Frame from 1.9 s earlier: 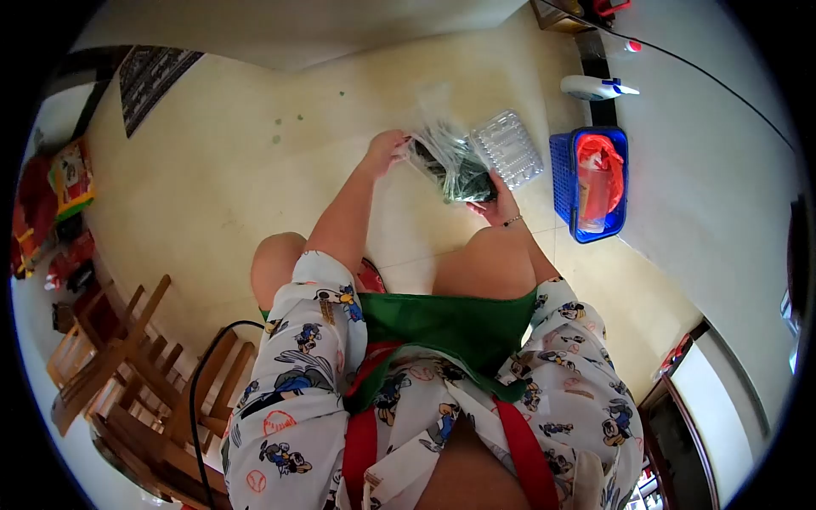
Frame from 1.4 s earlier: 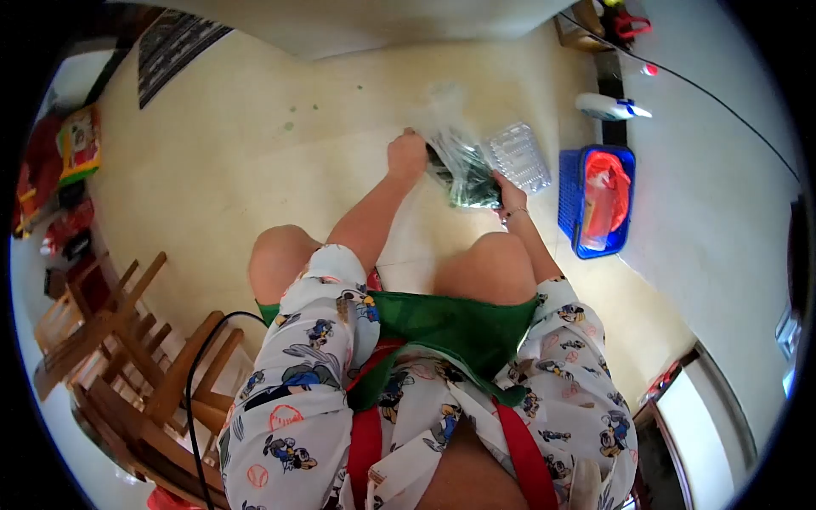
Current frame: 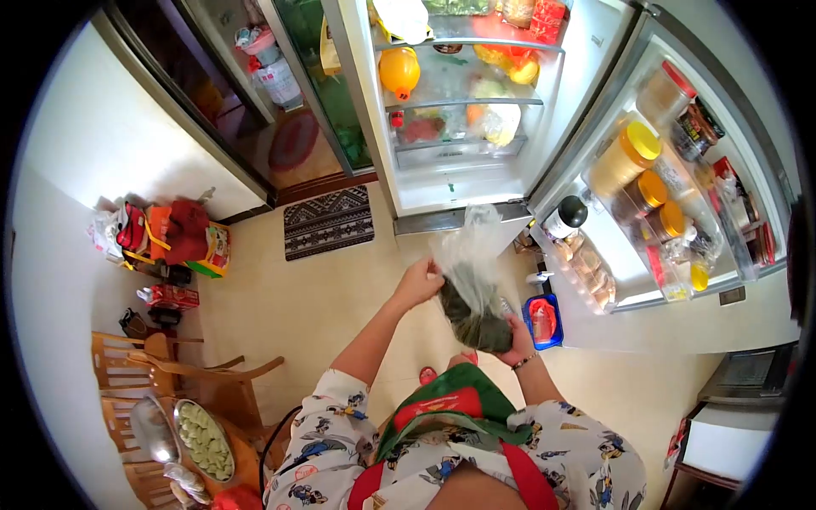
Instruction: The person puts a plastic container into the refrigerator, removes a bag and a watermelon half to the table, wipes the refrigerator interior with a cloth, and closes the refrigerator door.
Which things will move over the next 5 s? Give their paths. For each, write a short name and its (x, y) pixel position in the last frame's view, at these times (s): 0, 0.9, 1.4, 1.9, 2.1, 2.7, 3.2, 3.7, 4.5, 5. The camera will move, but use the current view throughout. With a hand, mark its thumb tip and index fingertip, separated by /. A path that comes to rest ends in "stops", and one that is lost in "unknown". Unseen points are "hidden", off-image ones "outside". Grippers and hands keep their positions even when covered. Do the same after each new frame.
clear bagged container of leafy greens: (474, 303) (477, 88) (452, 63) (448, 58) stops
left hand: (441, 277)/(437, 274) (439, 66)/(442, 73) (427, 55)/(434, 60) (461, 70)/(454, 74) (485, 99)/(483, 99) (490, 132)/(490, 136) (491, 68)/(490, 75) (497, 37)/(498, 37) (493, 21)/(497, 29) (515, 151)/(507, 117)
right hand: (503, 313)/(486, 310) (504, 84)/(482, 81) (467, 54)/(458, 64) (471, 55)/(467, 66) (505, 40)/(516, 35) (491, 56)/(496, 41) (514, 64)/(514, 50) (524, 56)/(539, 50) (529, 160)/(527, 161) (530, 294)/(527, 297)

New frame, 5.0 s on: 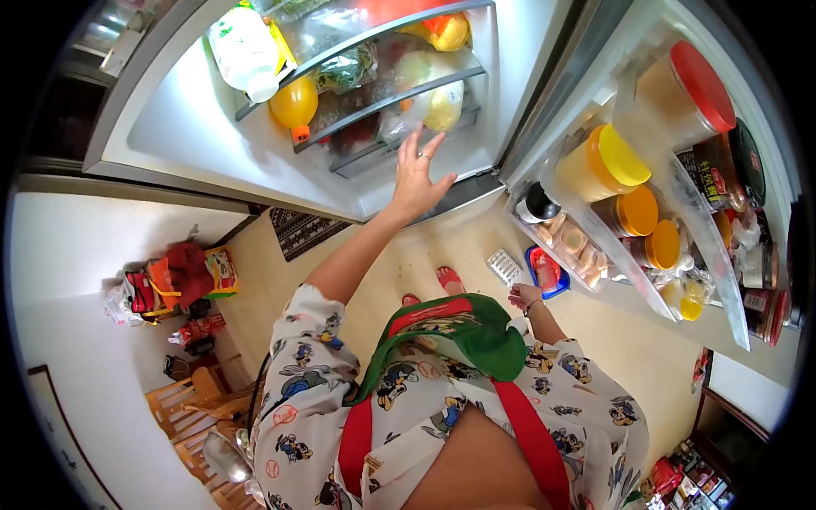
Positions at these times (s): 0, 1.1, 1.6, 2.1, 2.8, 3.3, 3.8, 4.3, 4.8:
left hand: (453, 172)/(434, 131) (460, 200)/(437, 159) (383, 304)/(374, 299) (330, 321)/(330, 327) (232, 264)/(234, 262) (201, 183)/(201, 187) (200, 122)/(201, 127) (219, 61)/(219, 65) (236, 9)/(236, 13)
right hand: (513, 283)/(511, 286) (564, 301)/(562, 303) (468, 282)/(470, 285) (364, 270)/(366, 272) (255, 214)/(254, 218) (207, 152)/(209, 152) (236, 94)/(233, 99) (245, 40)/(243, 40) (260, 0)/(259, 1)

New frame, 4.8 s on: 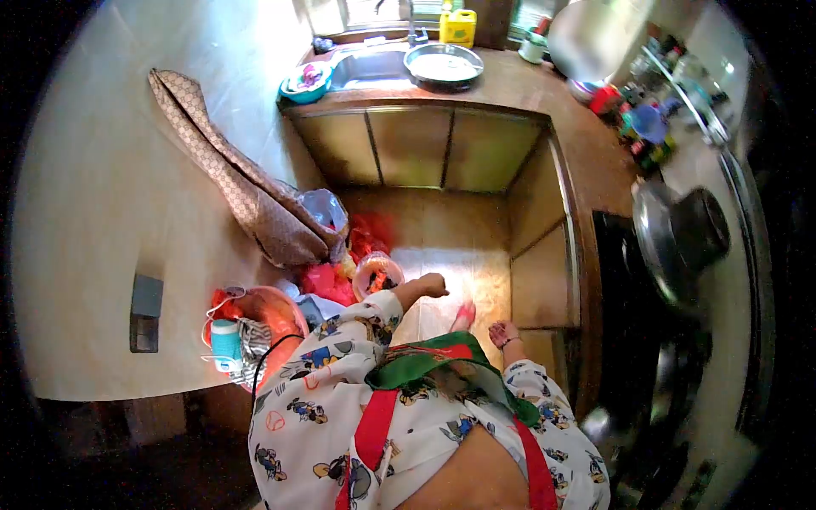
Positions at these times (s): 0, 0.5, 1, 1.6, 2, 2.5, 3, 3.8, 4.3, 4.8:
pink cleaning cloth glove: (306, 78) (306, 78) (313, 75) (336, 35) (408, 174) (448, 333) (376, 483) outside outside outside
left hand: (448, 295)/(439, 291) (377, 104)/(375, 108) (320, 68)/(318, 70) (345, 10)/(343, 14) (434, 118)/(429, 122) (448, 329)/(441, 332) (379, 489)/(368, 489) unknown
right hand: (499, 317)/(498, 322) (468, 163)/(465, 168) (431, 96)/(427, 102) (386, 51)/(380, 59) (394, 169)/(398, 184) (435, 352)/(447, 361) (394, 486)/(389, 497) outside outside outside

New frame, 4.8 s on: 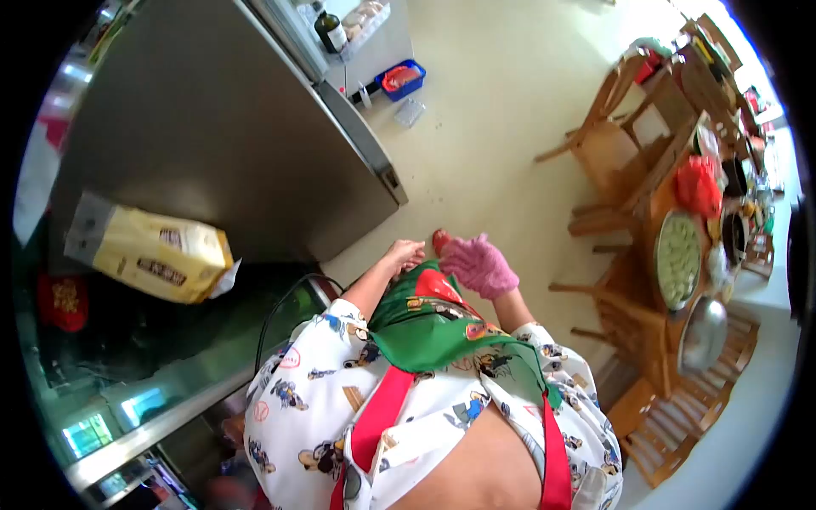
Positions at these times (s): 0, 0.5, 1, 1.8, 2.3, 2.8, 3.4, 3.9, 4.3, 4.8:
pink cleaning cloth glove: (479, 265) (442, 134) (379, 125) (363, 137) (225, 85) (219, 88) (271, 105) (292, 123) (290, 135) (288, 148)
left hand: (423, 243)/(422, 251) (430, 161)/(430, 166) (446, 179)/(452, 183) (456, 164)/(461, 170) (455, 174)/(457, 180) (459, 159)/(462, 167) (457, 159)/(458, 167) (462, 175)/(463, 183) (456, 178)/(454, 187) (455, 173)/(455, 181)
right hand: (469, 257)/(462, 245) (424, 139)/(419, 143) (363, 133)/(354, 131) (371, 142)/(362, 148) (233, 97)/(227, 101) (230, 98)/(229, 102) (291, 113)/(287, 116) (300, 133)/(287, 133) (264, 178)/(255, 185) (284, 159)/(274, 164)

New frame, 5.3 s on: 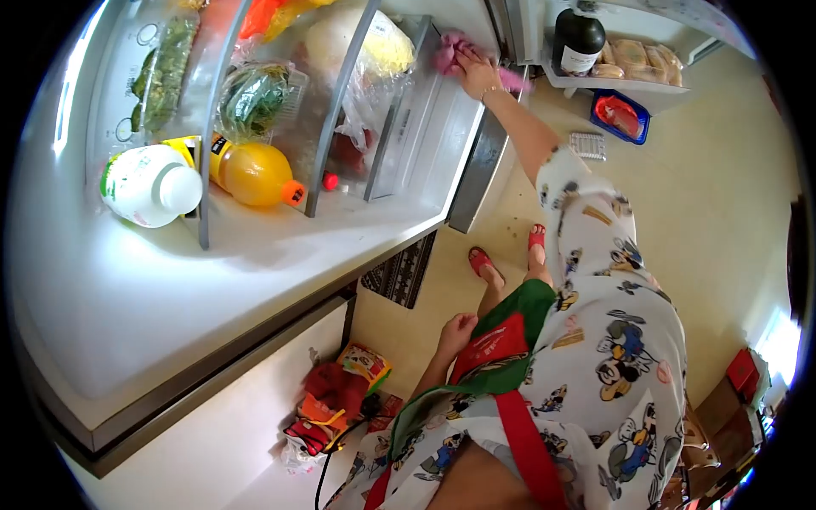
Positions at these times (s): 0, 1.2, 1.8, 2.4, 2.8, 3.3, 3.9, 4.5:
pink cleaning cloth glove: (464, 59) (473, 179) (502, 330) (568, 454) (563, 480) (561, 505) (578, 487) (570, 494)
left hand: (475, 320)/(474, 318) (490, 301)/(486, 299) (515, 308)/(519, 320) (582, 453)/(573, 452) (581, 459)/(575, 458) (584, 451)/(580, 450) (587, 439)/(583, 437) (583, 457)/(580, 454)
right hand: (457, 66)/(456, 52) (479, 201)/(470, 189) (506, 331)/(509, 316) (570, 457)/(577, 453) (567, 484)/(573, 480) (562, 509)/(563, 509) (575, 481)/(584, 486) (572, 493)/(574, 491)

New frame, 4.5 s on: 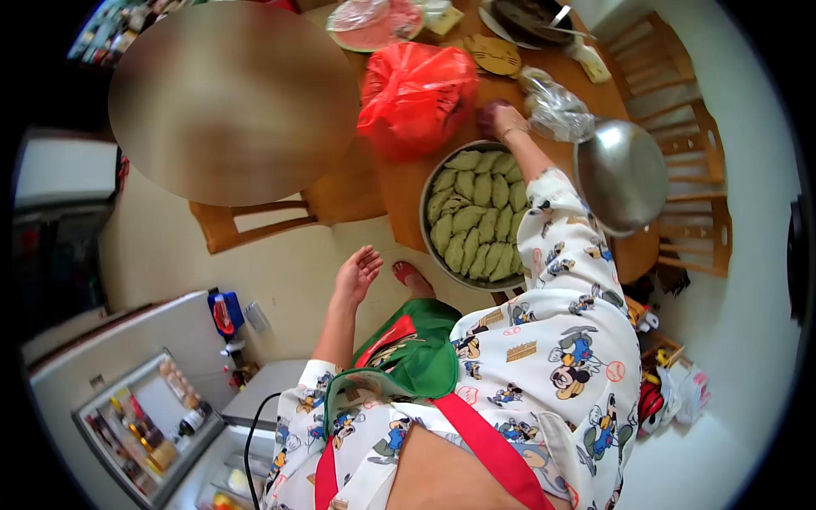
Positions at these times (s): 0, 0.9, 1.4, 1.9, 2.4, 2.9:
refrigerator door: (147, 430) (147, 430) (147, 430) (142, 433) (145, 438) (174, 441)
left hand: (361, 250)/(370, 249) (268, 362)/(270, 362) (256, 418)/(255, 416) (294, 404)/(291, 404) (294, 376)/(293, 374) (319, 364)/(316, 362)
right hand: (485, 117)/(483, 116) (249, 349)/(247, 344) (170, 368)/(173, 365) (117, 372)/(124, 369) (124, 363)/(131, 358) (191, 366)/(199, 365)

